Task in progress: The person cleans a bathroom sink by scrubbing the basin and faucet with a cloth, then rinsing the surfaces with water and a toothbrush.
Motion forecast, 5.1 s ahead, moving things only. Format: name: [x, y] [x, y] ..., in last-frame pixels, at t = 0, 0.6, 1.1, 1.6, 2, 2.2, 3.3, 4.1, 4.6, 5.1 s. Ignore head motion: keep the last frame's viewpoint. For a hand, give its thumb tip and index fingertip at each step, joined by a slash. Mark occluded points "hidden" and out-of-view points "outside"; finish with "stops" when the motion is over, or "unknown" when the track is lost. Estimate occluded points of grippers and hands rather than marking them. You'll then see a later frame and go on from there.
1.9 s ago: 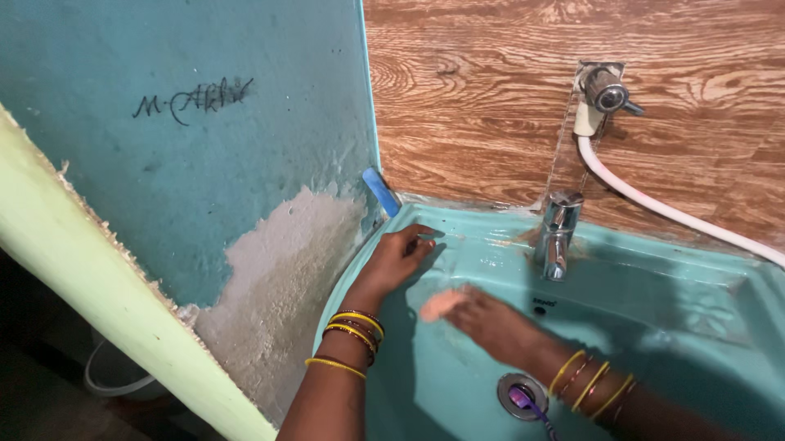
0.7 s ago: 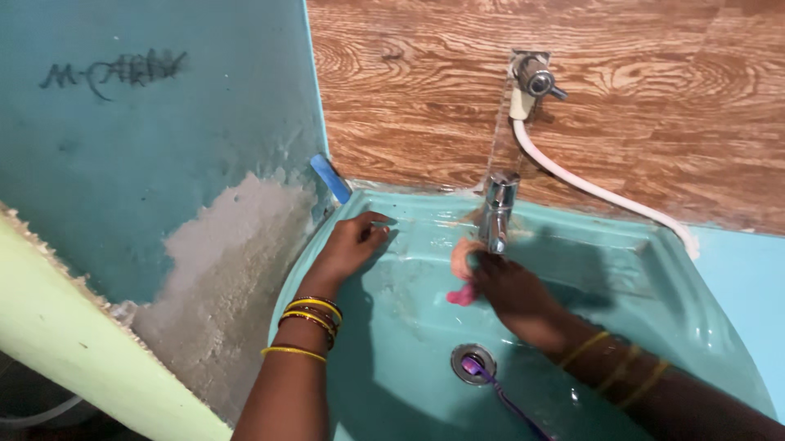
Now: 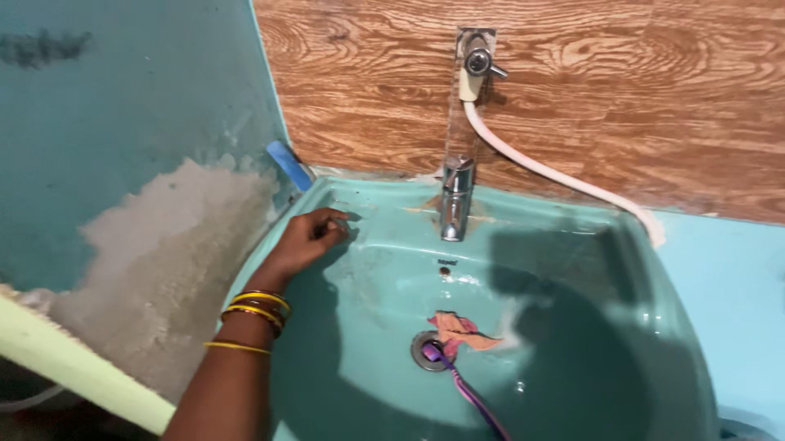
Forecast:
pink and peach cloth: [459, 333] [459, 333] [442, 339] [467, 234] [483, 221] [464, 206] [464, 229] [423, 229] [424, 202] [425, 200]
left hand: [340, 231]/[347, 221] [332, 231]/[339, 220] [326, 225]/[334, 214] [379, 255]/[380, 231] [415, 265]/[412, 229] [417, 257]/[414, 228] [431, 242]/[436, 222] [411, 226]/[409, 225] [424, 213]/[429, 201] [421, 209]/[423, 200]
right hand: [426, 370]/[403, 351] [452, 308]/[434, 291] [441, 342]/[430, 332] [470, 244]/[465, 236] [479, 214]/[477, 212] [466, 206]/[465, 192] [467, 228]/[462, 213] [466, 229]/[463, 211] [463, 245]/[454, 233] [463, 252]/[454, 239]

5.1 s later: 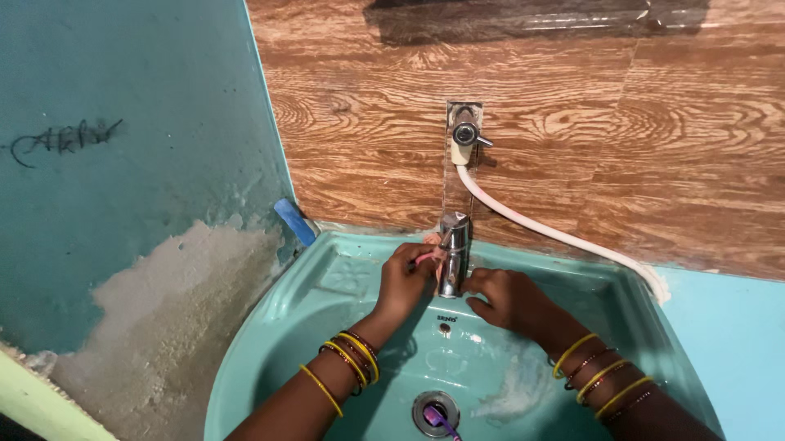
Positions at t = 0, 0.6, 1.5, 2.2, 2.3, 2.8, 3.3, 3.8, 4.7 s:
pink and peach cloth: [432, 254] [434, 265] [448, 258] [442, 268] [445, 271] [484, 328] [500, 255] [479, 234] [448, 222]
left hand: [430, 261]/[432, 252] [430, 271]/[438, 260] [452, 290]/[464, 282] [443, 321]/[460, 314] [443, 326]/[455, 318] [483, 328]/[494, 320] [460, 287]/[463, 274] [453, 281]/[451, 267] [457, 295]/[464, 277]
right hand: [470, 304]/[461, 291] [471, 306]/[460, 295] [473, 309]/[465, 294] [474, 311]/[465, 298] [476, 310]/[468, 296] [481, 323]/[466, 312] [511, 251]/[497, 252] [486, 251]/[485, 228] [458, 230]/[443, 219]

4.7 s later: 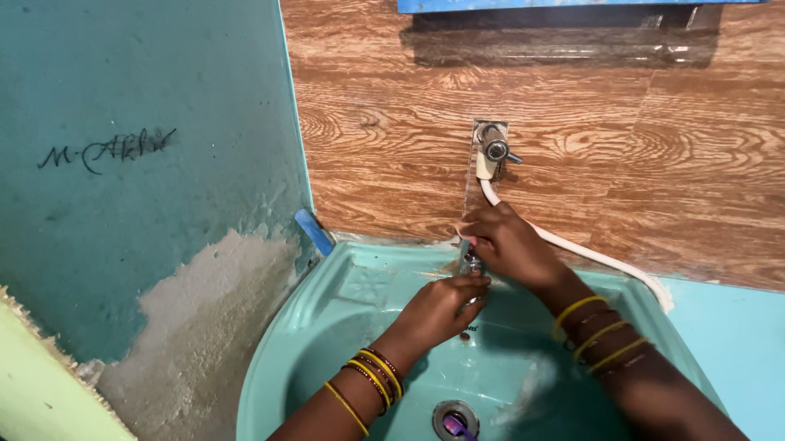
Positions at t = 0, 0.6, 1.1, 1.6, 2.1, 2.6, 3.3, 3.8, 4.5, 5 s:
pink and peach cloth: [467, 234] [475, 226] [484, 230] [484, 233] [477, 233] [515, 307] [503, 303] [524, 249] [543, 288] [565, 300]
left hand: [481, 305]/[487, 287] [485, 307]/[491, 287] [485, 310]/[491, 291] [487, 311]/[490, 293] [489, 314]/[490, 293] [491, 314]/[498, 291] [483, 310]/[490, 286] [481, 303]/[477, 290] [487, 321]/[469, 315] [487, 315]/[473, 293]
right hand: [481, 242]/[466, 231] [491, 235]/[476, 225] [498, 238]/[480, 233] [492, 236]/[483, 234] [491, 234]/[476, 232] [497, 344]/[489, 333] [517, 309]/[532, 303] [535, 247]/[530, 242] [548, 286]/[549, 284] [557, 299]/[585, 300]

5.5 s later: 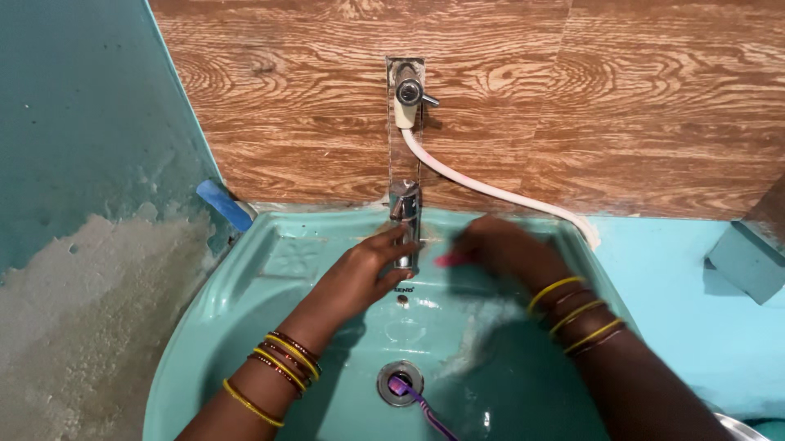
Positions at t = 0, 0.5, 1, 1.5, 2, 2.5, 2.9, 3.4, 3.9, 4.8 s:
pink and peach cloth: [451, 258] [432, 261] [501, 289] [480, 285] [414, 298] [410, 304] [389, 297] [333, 253] [370, 248] [341, 249]
left hand: [408, 276]/[417, 246] [402, 276]/[418, 259] [403, 278]/[421, 262] [390, 275]/[395, 240] [397, 302]/[387, 293] [384, 329]/[394, 303] [382, 323]/[378, 318] [315, 208]/[325, 208] [377, 272]/[374, 247] [344, 269]/[338, 240]
right hand: [470, 256]/[467, 253] [439, 262]/[436, 259] [488, 275]/[495, 285] [467, 289]/[479, 288] [432, 283]/[420, 277] [424, 258]/[410, 256] [429, 226]/[414, 218] [445, 224]/[438, 211] [446, 246]/[434, 234] [454, 264]/[436, 257]

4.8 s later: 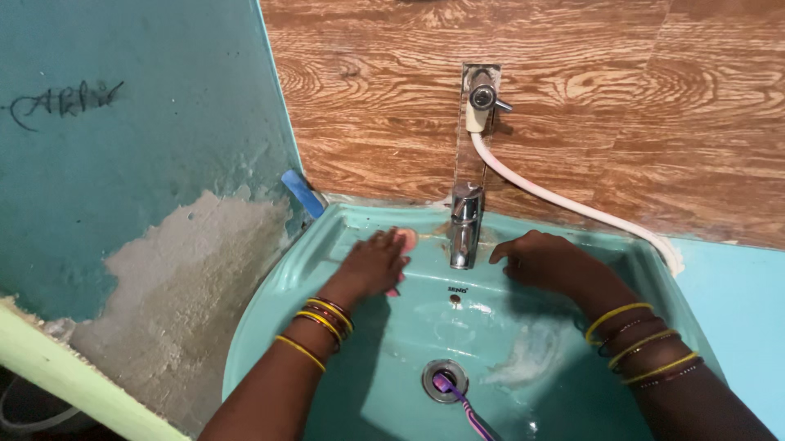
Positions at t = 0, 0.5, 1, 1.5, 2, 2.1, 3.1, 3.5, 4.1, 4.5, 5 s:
pink and peach cloth: [402, 245] [362, 228] [432, 241] [367, 232] [437, 251] [441, 253] [497, 295] [437, 286] [423, 302] [431, 322] [407, 354]
left hand: [404, 264]/[400, 236] [371, 242]/[355, 230] [436, 264]/[436, 243] [364, 265]/[364, 233] [415, 283]/[426, 263] [422, 284]/[443, 262] [420, 268]/[420, 261] [381, 265]/[376, 258] stops
right hand: [514, 272]/[496, 263] [513, 271]/[495, 263] [510, 274]/[494, 264] [513, 275]/[495, 266] [513, 274]/[493, 266] [512, 273]/[493, 267] [496, 305]/[501, 282] [447, 293]/[443, 280] [424, 301]/[423, 302] [432, 310]/[426, 308] [408, 354]/[423, 354]

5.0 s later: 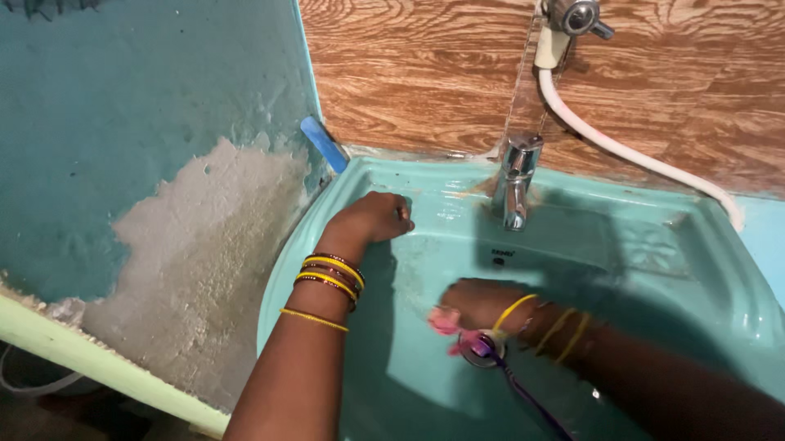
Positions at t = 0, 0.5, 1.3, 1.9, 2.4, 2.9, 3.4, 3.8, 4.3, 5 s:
pink and peach cloth: [445, 322] [406, 315] [486, 301] [552, 289] [585, 215] [597, 224] [611, 234] [722, 201] [710, 227] [735, 221]
left hand: [411, 230]/[403, 223] [410, 230]/[401, 224] [408, 232]/[401, 225] [412, 228]/[405, 219] [436, 248]/[443, 214] stops
right hand: [447, 323]/[462, 322] [412, 308]/[409, 316] [358, 378]/[340, 362] [548, 282]/[548, 284] [596, 228]/[585, 217] [659, 226]/[657, 212] [609, 235]/[612, 233] [721, 204]/[716, 200] [709, 234]/[710, 240] [741, 215]/[730, 214]

